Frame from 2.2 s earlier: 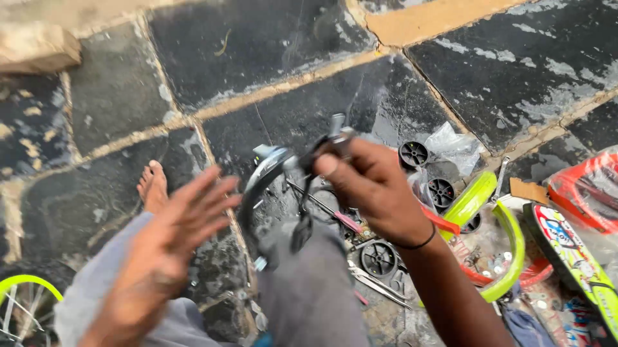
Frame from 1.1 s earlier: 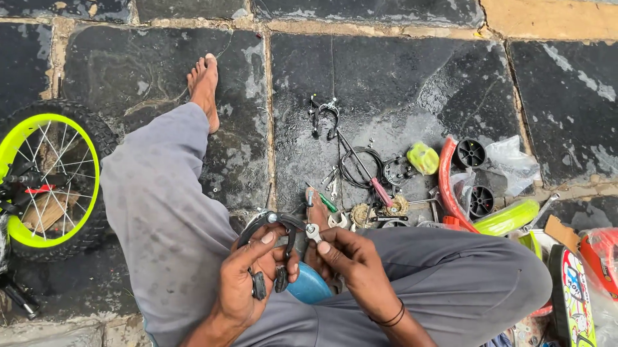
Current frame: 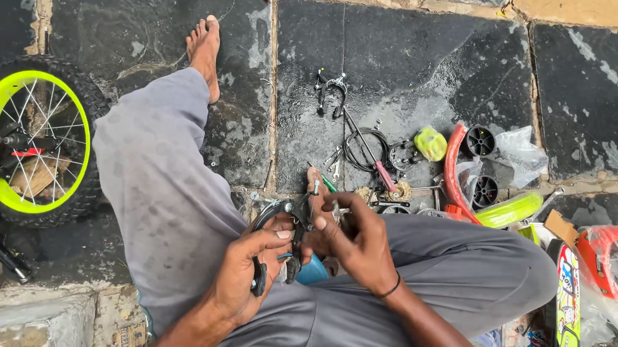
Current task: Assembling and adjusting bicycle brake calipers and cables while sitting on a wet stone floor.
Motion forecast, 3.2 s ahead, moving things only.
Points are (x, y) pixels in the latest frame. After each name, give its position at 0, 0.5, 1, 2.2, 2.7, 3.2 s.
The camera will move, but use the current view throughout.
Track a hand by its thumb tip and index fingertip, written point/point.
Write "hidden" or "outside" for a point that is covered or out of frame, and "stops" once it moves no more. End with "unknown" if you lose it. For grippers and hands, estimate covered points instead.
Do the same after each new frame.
black brake caliper: (277, 236) (286, 237) (284, 237) (297, 251) (305, 214) (275, 200)
small silver spanner: (334, 210) (338, 211) (396, 187) (332, 211) (346, 203) hidden
left hand: (282, 230)/(303, 218) (291, 244)/(299, 239) (293, 262)/(298, 228) (307, 280)/(298, 223) (303, 245)/(306, 219) (265, 193)/(275, 204)
right hand: (318, 225)/(322, 203) (320, 221)/(322, 200) (374, 181)/(373, 180) (325, 211)/(332, 207) (318, 205)/(322, 204) (385, 203)/(387, 186)

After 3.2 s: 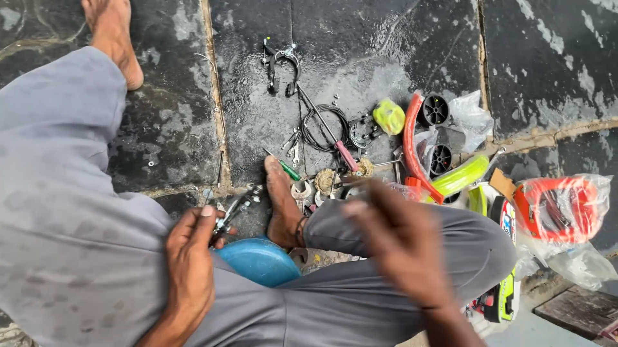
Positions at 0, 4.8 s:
left hand: (214, 208)/(228, 218) (182, 208)/(202, 231)

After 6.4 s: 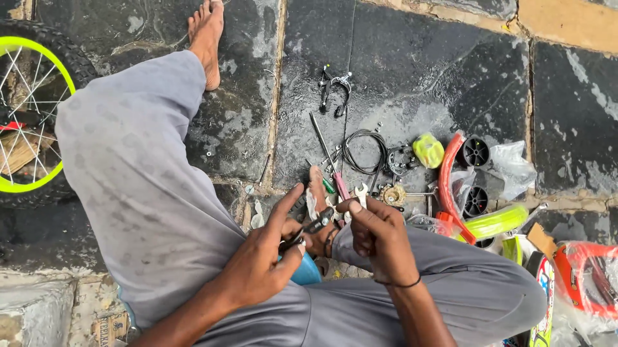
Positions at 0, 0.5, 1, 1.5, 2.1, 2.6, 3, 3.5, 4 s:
black brake caliper: (304, 231) (291, 230) (304, 233) (301, 249) (298, 270) (297, 275) (288, 298) (285, 316) (280, 303)
small silver spanner: (361, 199) (326, 317) (330, 242) (331, 263) (330, 259) (327, 256) (312, 288) (307, 290) (317, 280)
left hand: (298, 246)/(295, 185) (286, 240)/(269, 175) (311, 248)/(306, 208) (306, 267)/(321, 223) (305, 290)/(310, 253) (305, 295)/(306, 251) (280, 276)/(301, 289) (284, 267)/(305, 284) (277, 265)/(298, 279)
right hand: (354, 208)/(344, 213) (322, 327)/(321, 327) (333, 255)/(326, 253) (341, 262)/(334, 250) (330, 276)/(322, 256) (326, 277)/(319, 249) (301, 298)/(308, 289) (300, 300)/(304, 289) (305, 292)/(312, 280)

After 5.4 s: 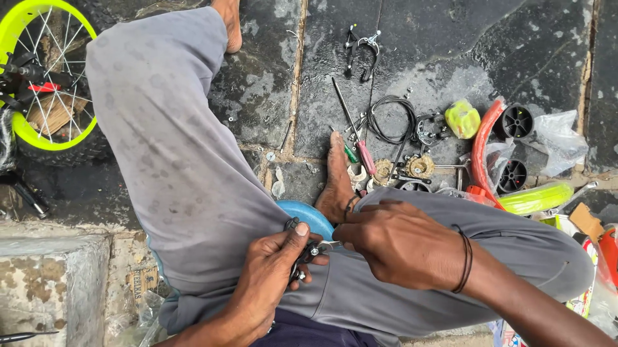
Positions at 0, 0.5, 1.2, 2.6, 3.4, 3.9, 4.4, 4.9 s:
black brake caliper: (302, 255) (303, 254) (308, 253) (295, 250) (289, 241) (288, 272) (285, 271) (285, 264)
small silver spanner: (331, 244) (328, 244) (329, 239) (319, 248) (308, 218) (318, 259) (308, 254) (296, 249)
left hand: (301, 227)/(320, 247) (305, 229)/(324, 246) (305, 228)/(322, 247) (296, 223)/(310, 246) (261, 233)/(263, 206) (300, 225)/(311, 244) (325, 247)/(333, 268) (274, 237)/(301, 239)
right hand: (361, 247)/(337, 237) (340, 249)/(328, 246) (348, 231)/(332, 232) (318, 254)/(323, 258) (314, 238)/(304, 236) (328, 264)/(318, 269) (336, 276)/(330, 255) (307, 258)/(301, 236)

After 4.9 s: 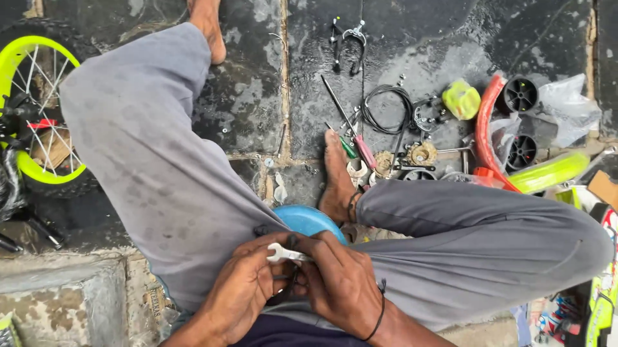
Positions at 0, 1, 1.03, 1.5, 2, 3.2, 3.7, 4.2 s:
black brake caliper: (285, 270) (287, 269) (290, 269) (294, 261) (293, 265) (283, 264) (284, 264) (274, 268)
small silver spanner: (293, 254) (311, 254) (310, 245) (330, 242) (321, 249) (311, 257) (307, 253) (300, 266)
left hand: (271, 243)/(299, 243) (284, 234)/(306, 253) (283, 234)/(307, 252) (283, 232)/(310, 244) (287, 234)/(312, 248) (279, 236)/(298, 245) (280, 234)/(299, 271) (274, 238)/(292, 270)
right hand: (305, 262)/(296, 241) (305, 267)/(312, 260) (315, 261)/(319, 254) (354, 243)/(346, 237) (344, 241)/(335, 233) (322, 262)/(331, 256) (322, 255)/(323, 245) (307, 273)/(311, 269)

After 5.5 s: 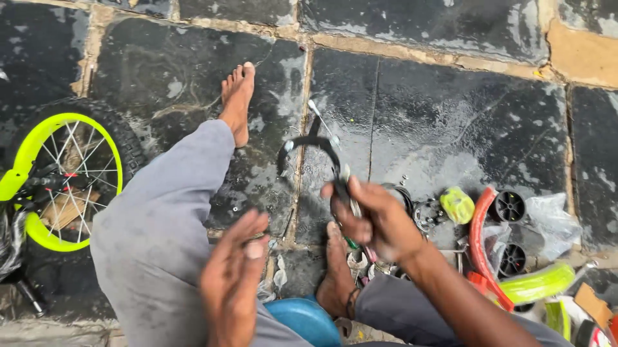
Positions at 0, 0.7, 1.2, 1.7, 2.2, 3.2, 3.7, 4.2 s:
black and silver brake caliper: (311, 149) outside outside outside outside outside outside outside
small silver spanner: (351, 198) (344, 332) outside outside outside (361, 328) (359, 328) (363, 313)
left hand: (269, 240)/(261, 205) (259, 309)/(291, 316) outside outside outside outside outside/(323, 346) outside
right hand: (352, 181)/(324, 197) (348, 339)/(338, 341) outside outside outside (333, 344)/(340, 308) (339, 338)/(348, 311) (349, 335)/(350, 327)

